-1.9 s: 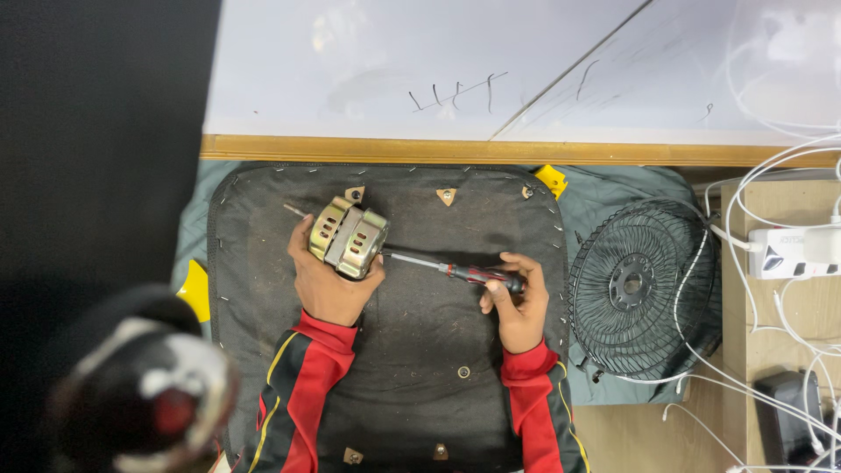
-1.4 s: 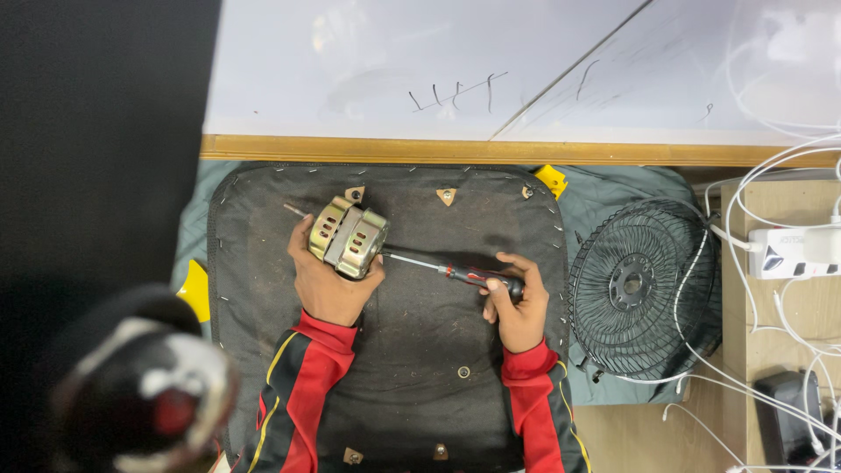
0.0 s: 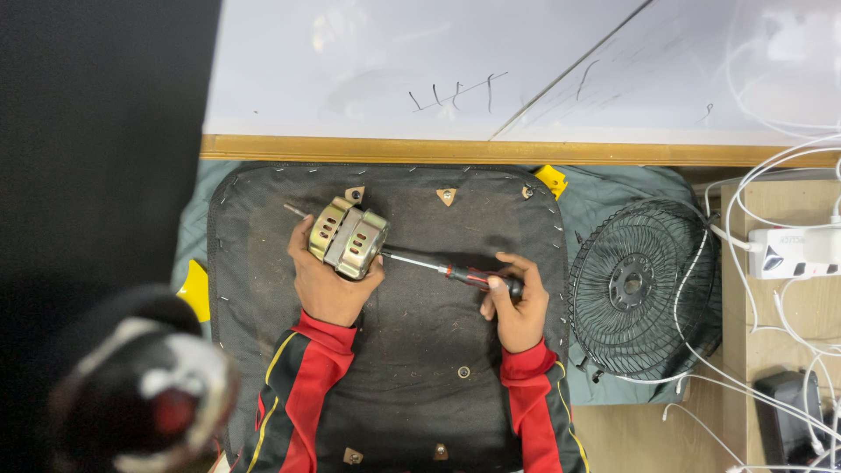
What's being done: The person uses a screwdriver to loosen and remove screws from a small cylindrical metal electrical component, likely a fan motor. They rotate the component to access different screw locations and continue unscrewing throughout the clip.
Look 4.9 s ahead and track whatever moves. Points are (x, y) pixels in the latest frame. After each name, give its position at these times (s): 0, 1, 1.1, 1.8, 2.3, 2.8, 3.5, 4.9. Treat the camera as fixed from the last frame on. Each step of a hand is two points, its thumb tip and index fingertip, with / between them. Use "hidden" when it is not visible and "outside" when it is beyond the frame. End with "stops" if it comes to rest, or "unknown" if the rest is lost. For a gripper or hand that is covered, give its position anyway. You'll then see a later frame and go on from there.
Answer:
red and black screwdriver: (457, 273) (457, 272) (457, 272) (457, 274) (457, 272) (457, 274) (459, 273) (499, 256)
right hand: (491, 277)/(500, 254) (492, 290)/(501, 265) (490, 286)/(504, 260) (491, 291)/(502, 263) (489, 288)/(510, 259) (478, 291)/(501, 258) (493, 291)/(508, 264) (529, 277)/(534, 268)

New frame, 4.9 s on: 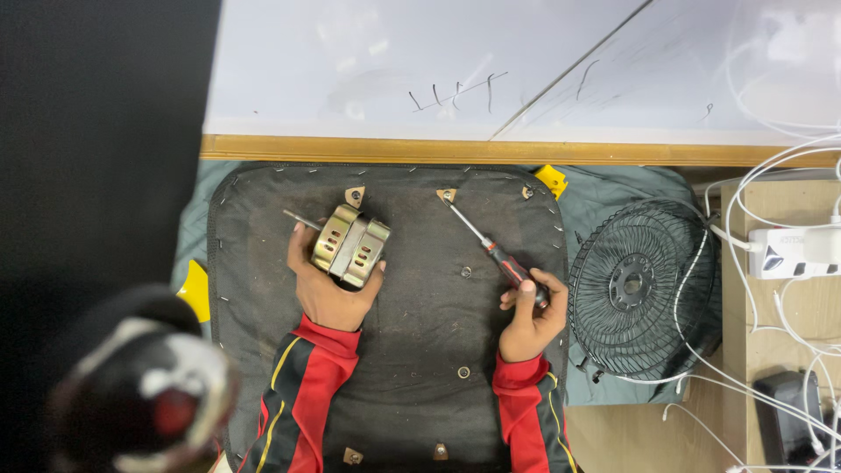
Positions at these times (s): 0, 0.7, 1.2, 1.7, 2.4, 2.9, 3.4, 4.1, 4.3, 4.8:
brass-colored cylindrical fan motor: (351, 246) (356, 246) (352, 251) (350, 262) (349, 262) (353, 264) (354, 264) (348, 262) (348, 262) (376, 271)
red and black screwdriver: (498, 256) (486, 260) (488, 280) (440, 286) (443, 287) (444, 291) (505, 260) (481, 262) stops
left hand: (381, 264)/(297, 228) (391, 253)/(345, 225) (383, 264)/(348, 230) (381, 268)/(350, 235) (384, 269)/(352, 235) (384, 274)/(359, 242) (386, 275)/(355, 239) (370, 284)/(289, 245) (374, 281)/(288, 235) (367, 299)/(372, 264)
right hand: (528, 277)/(533, 269) (501, 295)/(514, 279) (531, 306)/(525, 287) (480, 308)/(476, 290) (485, 308)/(484, 289) (491, 298)/(482, 283) (517, 290)/(535, 285) (489, 303)/(492, 297) (492, 297)/(495, 286) (495, 295)/(498, 283)

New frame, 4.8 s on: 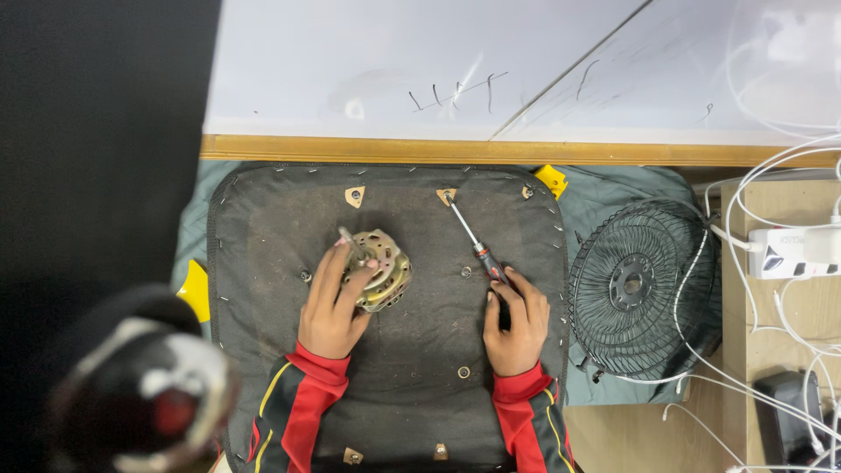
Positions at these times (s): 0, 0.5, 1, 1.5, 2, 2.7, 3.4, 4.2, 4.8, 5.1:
brass-colored cylindrical fan motor: (374, 271) (384, 287) (384, 286) (386, 281) (387, 279) (384, 265) stops
red and black screwdriver: (485, 258) (485, 258) (504, 273) (482, 299) (458, 281) (476, 293) (463, 289) (455, 287) (470, 279) (470, 281)
left hand: (366, 299)/(371, 264) (374, 330)/(387, 300) (404, 319)/(360, 254) (408, 311)/(366, 251) (409, 309)/(386, 269) (406, 296)/(386, 260) (407, 295)/(386, 259) (409, 295)/(382, 255) stops
right hand: (494, 295)/(497, 283) (492, 295)/(498, 283) (515, 299)/(534, 288) (467, 313)/(489, 282) (469, 298)/(467, 275) (504, 303)/(494, 280) (486, 300)/(475, 274) (478, 298)/(467, 276) (480, 281)/(462, 281) (483, 282)/(463, 288)

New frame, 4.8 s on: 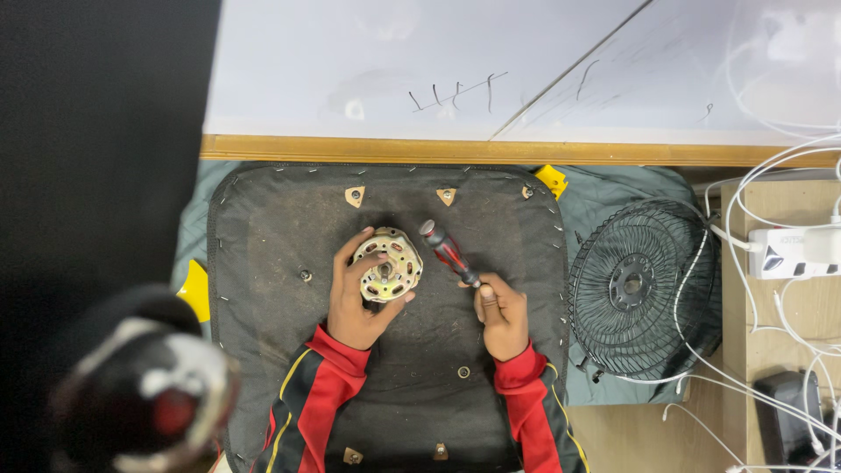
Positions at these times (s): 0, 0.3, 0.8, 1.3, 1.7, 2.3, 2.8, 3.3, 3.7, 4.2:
red and black screwdriver: (472, 280) (472, 281) (462, 297) (458, 297) (457, 300) (458, 299) (461, 299) (462, 298) (498, 306) (459, 300)
left hand: (412, 294)/(382, 255) (413, 293)/(381, 254) (403, 301)/(385, 256) (410, 289)/(403, 260) (408, 280)/(395, 269) (395, 276)/(363, 255) (404, 281)/(369, 235) (412, 289)/(383, 250) (414, 293)/(387, 256) (413, 292)/(387, 262)
right hand: (482, 281)/(464, 282) (485, 283)/(464, 289) (475, 294)/(463, 301) (469, 297)/(462, 297) (470, 303)/(466, 297) (471, 300)/(468, 295) (475, 299)/(468, 294) (473, 303)/(466, 296) (500, 304)/(496, 294) (480, 310)/(472, 289)

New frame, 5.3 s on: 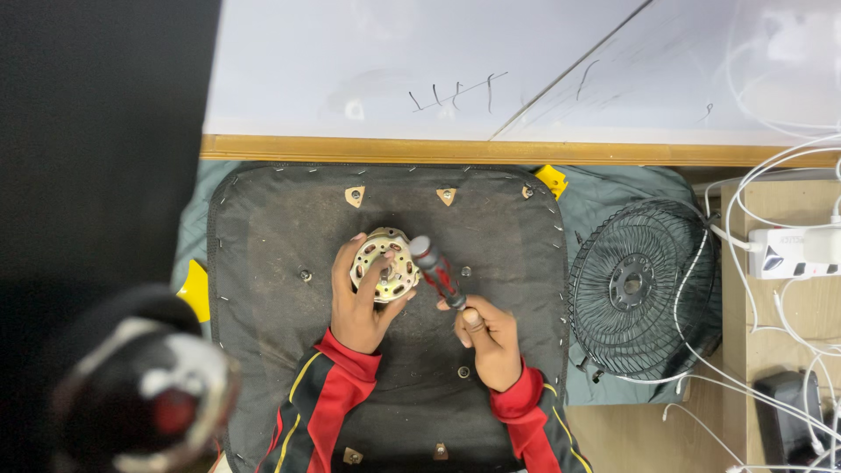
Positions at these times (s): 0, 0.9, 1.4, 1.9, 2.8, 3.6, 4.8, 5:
brass-colored cylindrical fan motor: (386, 265) (387, 265) (387, 265) (387, 266) (374, 260) stops
red and black screwdriver: (456, 301) (461, 306) (465, 311) (497, 317) (471, 294) stops
left hand: (414, 292)/(386, 256) (408, 288)/(362, 246) (402, 287)/(370, 247) (398, 287)/(369, 247) (397, 278)/(350, 248) (399, 288)/(344, 253) stops
right hand: (465, 307)/(443, 304) (455, 319)/(457, 308) (478, 325)/(454, 289) (506, 318)/(486, 293) (493, 307)/(517, 282) (494, 298)/(509, 285) (507, 306)/(516, 289) (511, 291)/(511, 280)

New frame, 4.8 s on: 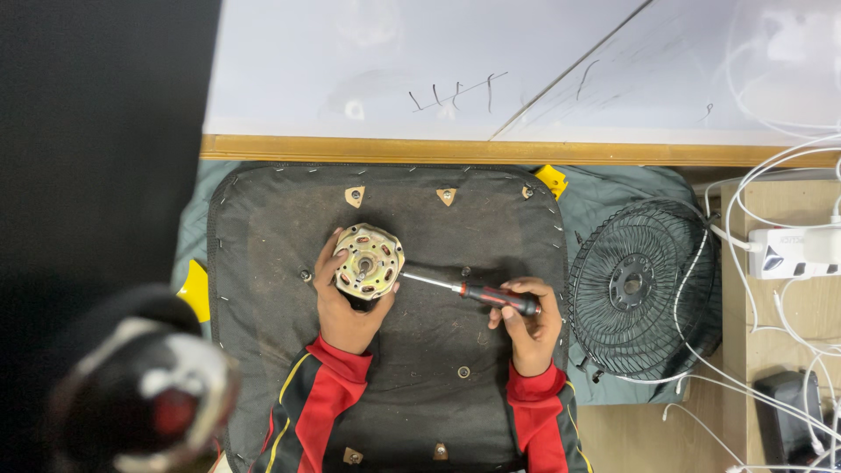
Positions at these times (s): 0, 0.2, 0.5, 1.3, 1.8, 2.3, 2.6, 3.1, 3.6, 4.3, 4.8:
brass-colored cylindrical fan motor: (368, 261) (368, 261) (369, 261) (372, 259) (372, 259) (372, 259) (372, 259) (370, 260) (371, 258) (365, 218) (365, 226)
red and black screwdriver: (470, 290) (469, 292) (470, 289) (473, 290) (474, 288) (472, 289) (473, 288) (473, 288) (472, 286) (473, 235) (477, 253)
left hand: (394, 285)/(343, 252) (395, 284)/(342, 251) (396, 284)/(343, 251) (396, 281)/(346, 248) (394, 280)/(349, 246) (391, 280)/(345, 247) (396, 281)/(346, 249) (395, 285)/(346, 251) (397, 281)/(346, 247) (406, 244)/(338, 197) (402, 250)/(333, 200)
right hand: (506, 306)/(516, 290) (511, 291)/(511, 280) (507, 300)/(517, 283) (509, 309)/(518, 284) (511, 301)/(519, 286) (499, 307)/(512, 287) (501, 304)/(517, 284) (507, 294)/(519, 276) (506, 298)/(513, 281) (507, 249)/(515, 230) (522, 264)/(523, 246)

